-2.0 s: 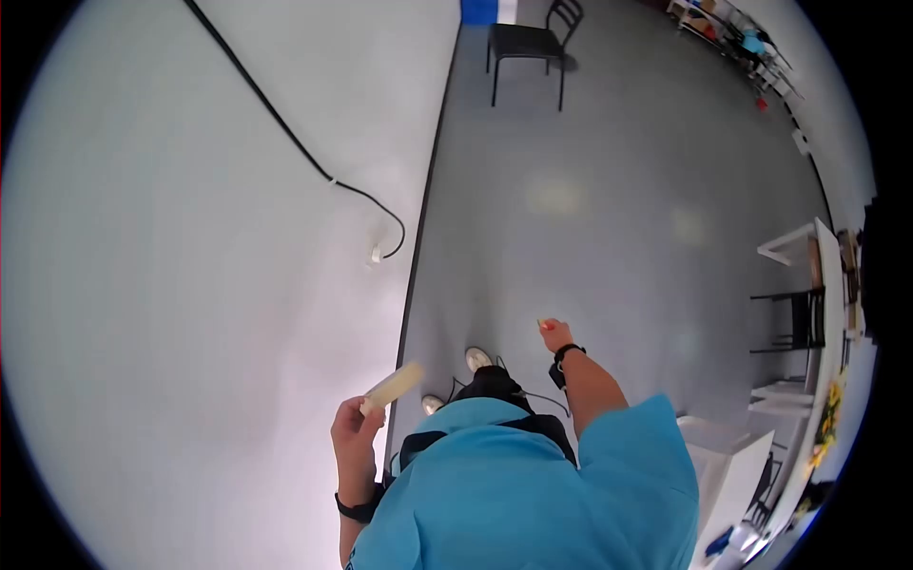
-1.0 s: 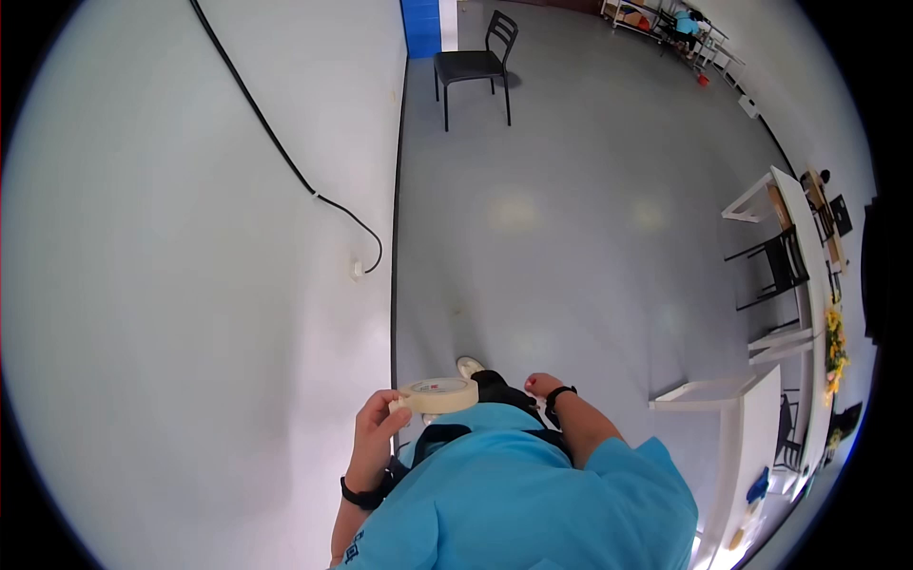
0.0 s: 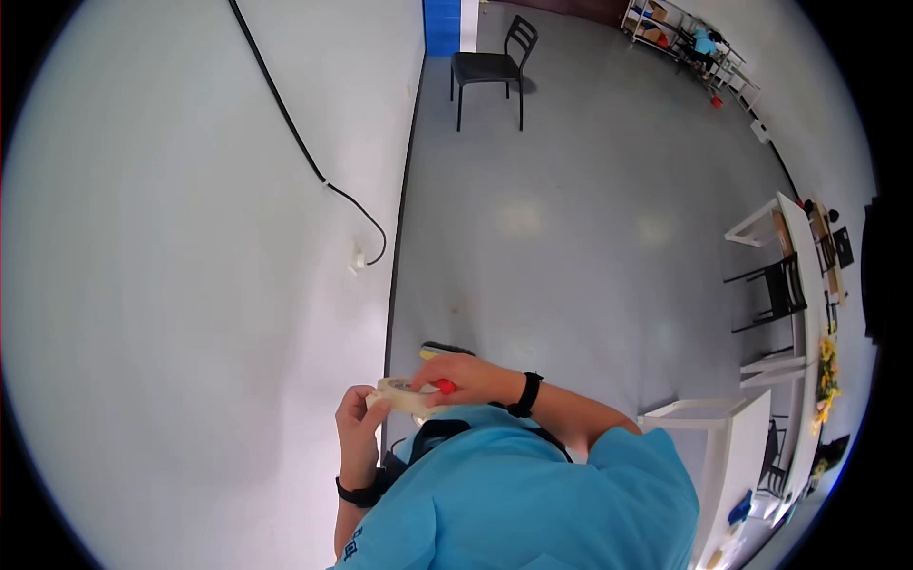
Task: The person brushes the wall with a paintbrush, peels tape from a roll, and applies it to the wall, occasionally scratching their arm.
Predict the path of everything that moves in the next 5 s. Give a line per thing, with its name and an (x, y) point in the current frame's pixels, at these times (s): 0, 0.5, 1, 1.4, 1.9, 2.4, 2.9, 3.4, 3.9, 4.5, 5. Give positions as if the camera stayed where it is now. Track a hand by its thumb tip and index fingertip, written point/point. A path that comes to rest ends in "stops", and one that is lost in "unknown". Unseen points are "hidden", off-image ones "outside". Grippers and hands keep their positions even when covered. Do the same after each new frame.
cream masking tape roll: (407, 396) (405, 383) (405, 372) (408, 358) (379, 386) (421, 364) (488, 277) (507, 249) (483, 166) (385, 143) (387, 116)
yellow paintbrush with red tip: (447, 365) (462, 354) (451, 343) (463, 310) (424, 343) (468, 331) (534, 271) (653, 181) (540, 152) (358, 14) outside
left hand: (387, 403)/(382, 396) (382, 394)/(381, 389) (356, 387)/(369, 389) (352, 371)/(373, 363) (387, 405)/(366, 363) (424, 386)/(418, 362) (486, 293)/(487, 283) (504, 257)/(507, 253) (478, 167)/(482, 163) (385, 144)/(382, 139) (371, 121)/(361, 120)
right hand: (426, 404)/(414, 390) (431, 393)/(425, 380) (428, 381)/(423, 361) (430, 355)/(424, 334) (392, 388)/(386, 362) (443, 361)/(435, 340) (513, 287)/(507, 264) (683, 184)/(668, 189) (549, 142)/(547, 150) (401, 15)/(398, 17) (356, 5)/outside

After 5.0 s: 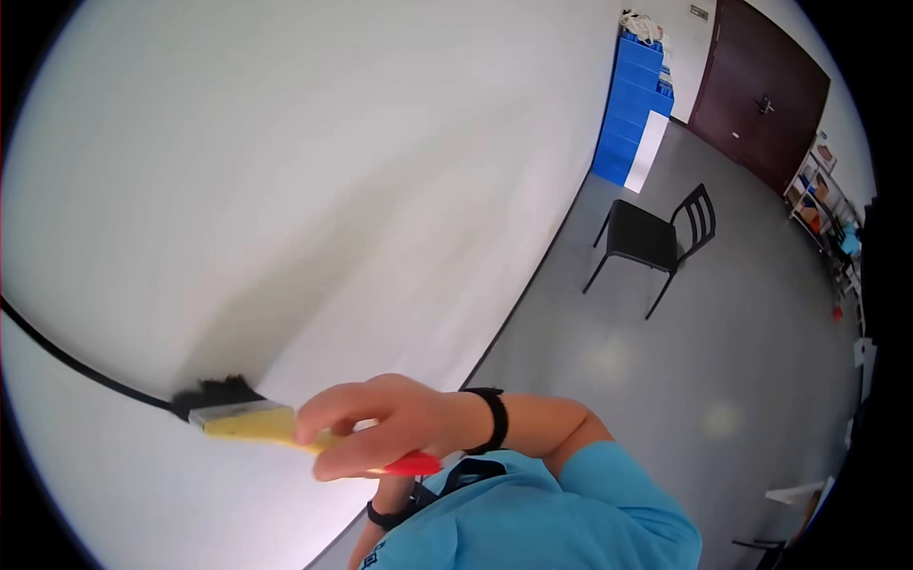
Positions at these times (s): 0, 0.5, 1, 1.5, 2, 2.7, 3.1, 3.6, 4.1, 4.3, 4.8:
cream masking tape roll: (438, 439) (459, 404) (496, 393) (484, 423) (486, 422) (493, 416) (497, 412) (492, 422) stops
yellow paintbrush with red tip: (285, 427) (459, 107) (578, 76) (402, 229) (388, 334) (568, 204) (570, 259) (554, 149) (553, 253) (553, 219) (522, 383)
left hand: (410, 448)/(404, 429) (458, 407)/(456, 396) (495, 401)/(490, 387) (482, 423)/(481, 416) (484, 422)/(486, 416) unknown
right hand: (353, 481)/(333, 476) (491, 138)/(496, 127) (595, 84)/(589, 83) (403, 319)/(414, 314) (437, 371)/(437, 371) (571, 186)/(566, 194) (572, 241)/(568, 247) (550, 171)/(548, 167) (547, 270)/(545, 268) (543, 243)/(546, 234) (518, 390)/(522, 390)

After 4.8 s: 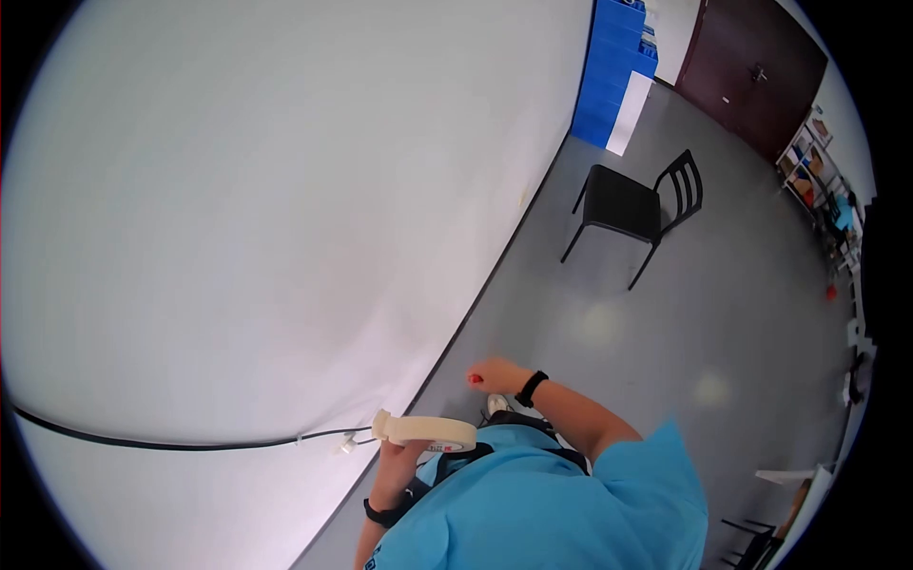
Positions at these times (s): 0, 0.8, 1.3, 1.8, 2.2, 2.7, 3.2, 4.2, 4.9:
cream masking tape roll: (432, 433) (457, 401) (466, 384) (474, 385) (515, 399) (513, 395) (483, 408) (463, 408) (456, 420)
yellow paintbrush with red tip: (475, 378) (527, 361) (530, 373) (545, 376) (563, 386) (571, 386) (522, 380) (481, 389) (481, 397)
left hand: (428, 438)/(427, 426) (449, 411)/(452, 407) (463, 406)/(452, 370) (441, 388)/(442, 362) (462, 395)/(463, 370) (455, 405)/(448, 355) (427, 400)/(430, 368) (419, 393)/(401, 370) (399, 402)/(399, 381)
right hand: (471, 385)/(475, 385) (487, 400)/(484, 367) (485, 404)/(490, 384) (495, 403)/(498, 383) (531, 409)/(535, 379) (535, 402)/(537, 368) (503, 392)/(492, 369) (480, 387)/(467, 377) (473, 399)/(450, 387)

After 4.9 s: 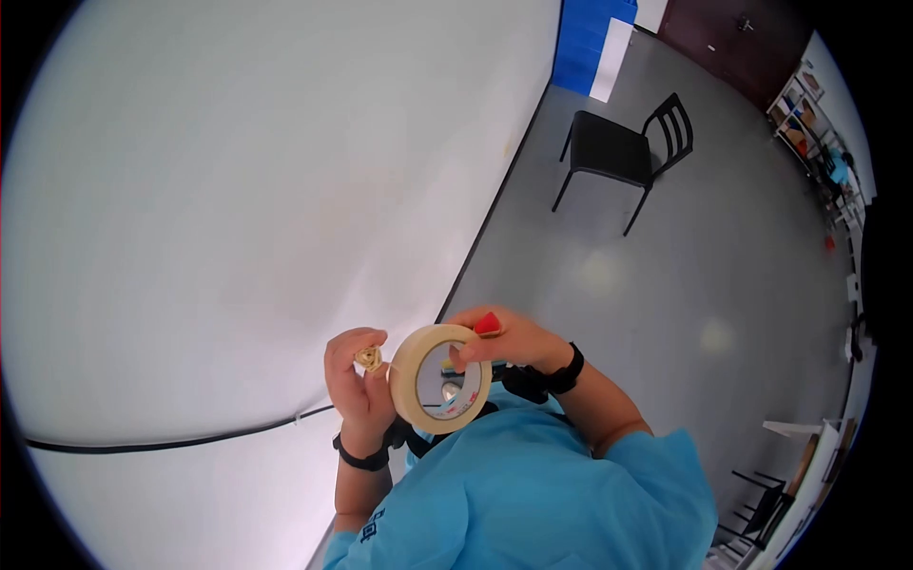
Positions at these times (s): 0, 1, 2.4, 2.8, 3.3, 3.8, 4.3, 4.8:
cream masking tape roll: (441, 378) (386, 359) (445, 290) (443, 294) (428, 320) (423, 335) (420, 351) (328, 435)
yellow paintbrush with red tip: (466, 351) (451, 363) (449, 337) (443, 342) (442, 370) (438, 382) (424, 395) (372, 456)
left hand: (378, 363)/(374, 340) (326, 344)/(346, 323) (399, 351)/(396, 336) (396, 356)/(390, 342) (409, 371)/(397, 354) (404, 375)/(400, 362) (390, 386)/(382, 371) (286, 457)/(259, 454)
right hand: (457, 353)/(434, 342) (415, 430)/(391, 409) (460, 327)/(448, 277) (444, 344)/(438, 299) (421, 380)/(406, 360) (417, 397)/(399, 378) (418, 416)/(400, 390) (359, 471)/(322, 463)

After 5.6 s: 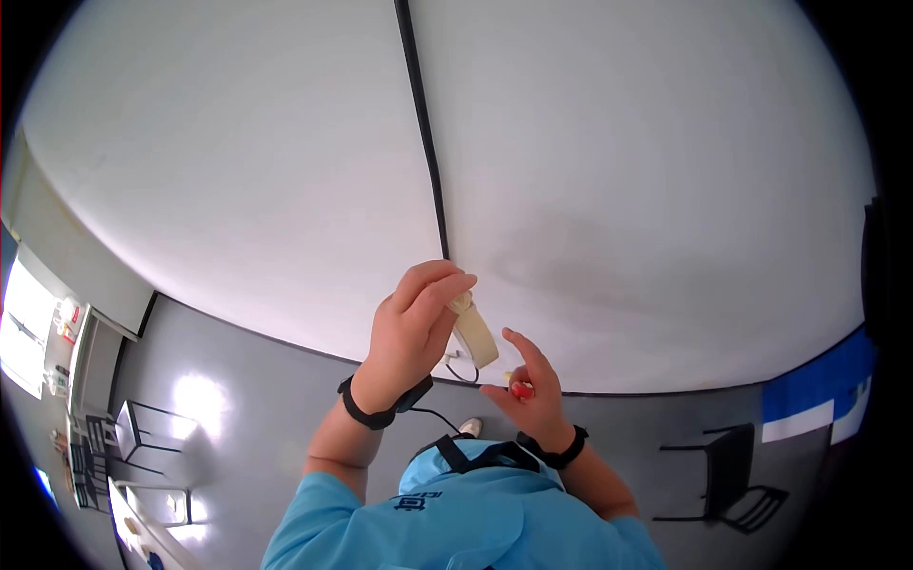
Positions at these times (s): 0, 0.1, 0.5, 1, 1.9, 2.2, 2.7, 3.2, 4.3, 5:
cream masking tape roll: (474, 336) (472, 337) (451, 316) (436, 241) (446, 290) (452, 268) (449, 319) (443, 301) (450, 333) (451, 330)
yellow paintbrush with red tip: (518, 386) (511, 385) (510, 379) (475, 329) (492, 358) (481, 341) (480, 370) (469, 358) (478, 375) (471, 367)
left hand: (443, 303)/(466, 284) (450, 303)/(468, 283) (424, 238)/(413, 213) (418, 145)/(391, 129) (430, 202)/(401, 190) (432, 185)/(415, 177) (442, 251)/(418, 246) (432, 239)/(411, 233) (428, 286)/(412, 282) (435, 283)/(422, 275)
right hand: (491, 386)/(503, 344) (480, 386)/(488, 344) (461, 382)/(460, 350) (436, 323)/(431, 286) (446, 365)/(444, 335) (446, 330)/(445, 306) (447, 378)/(444, 353) (439, 357)/(442, 338) (450, 381)/(449, 361) (447, 370)/(449, 354)

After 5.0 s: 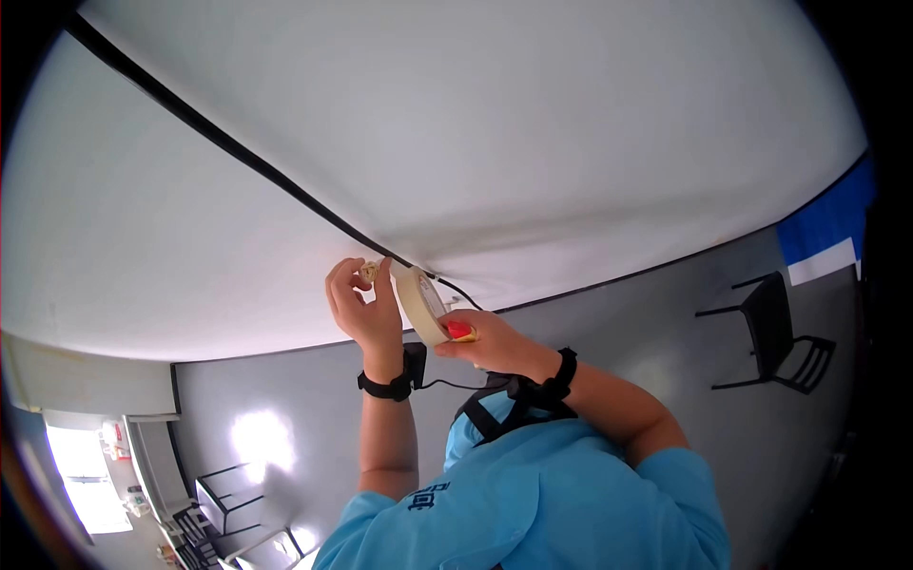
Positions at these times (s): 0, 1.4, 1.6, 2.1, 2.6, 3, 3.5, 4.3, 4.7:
cream masking tape roll: (424, 306) (433, 307) (433, 310) (437, 308) (442, 316) (436, 306) (452, 319) stops
left hand: (384, 262)/(364, 263) (396, 269)/(380, 266) (394, 266)/(378, 265) (404, 278)/(391, 282) (411, 280)/(394, 278) (405, 269)/(386, 269) (425, 293)/(409, 294) (423, 282)/(409, 288) (418, 278)/(405, 284)
right hand: (438, 351)/(435, 330) (443, 350)/(444, 324) (445, 350)/(445, 325) (452, 350)/(450, 327) (451, 356)/(450, 334) (443, 341)/(445, 325) (460, 355)/(461, 337) (455, 355)/(455, 338) (456, 350)/(453, 330)

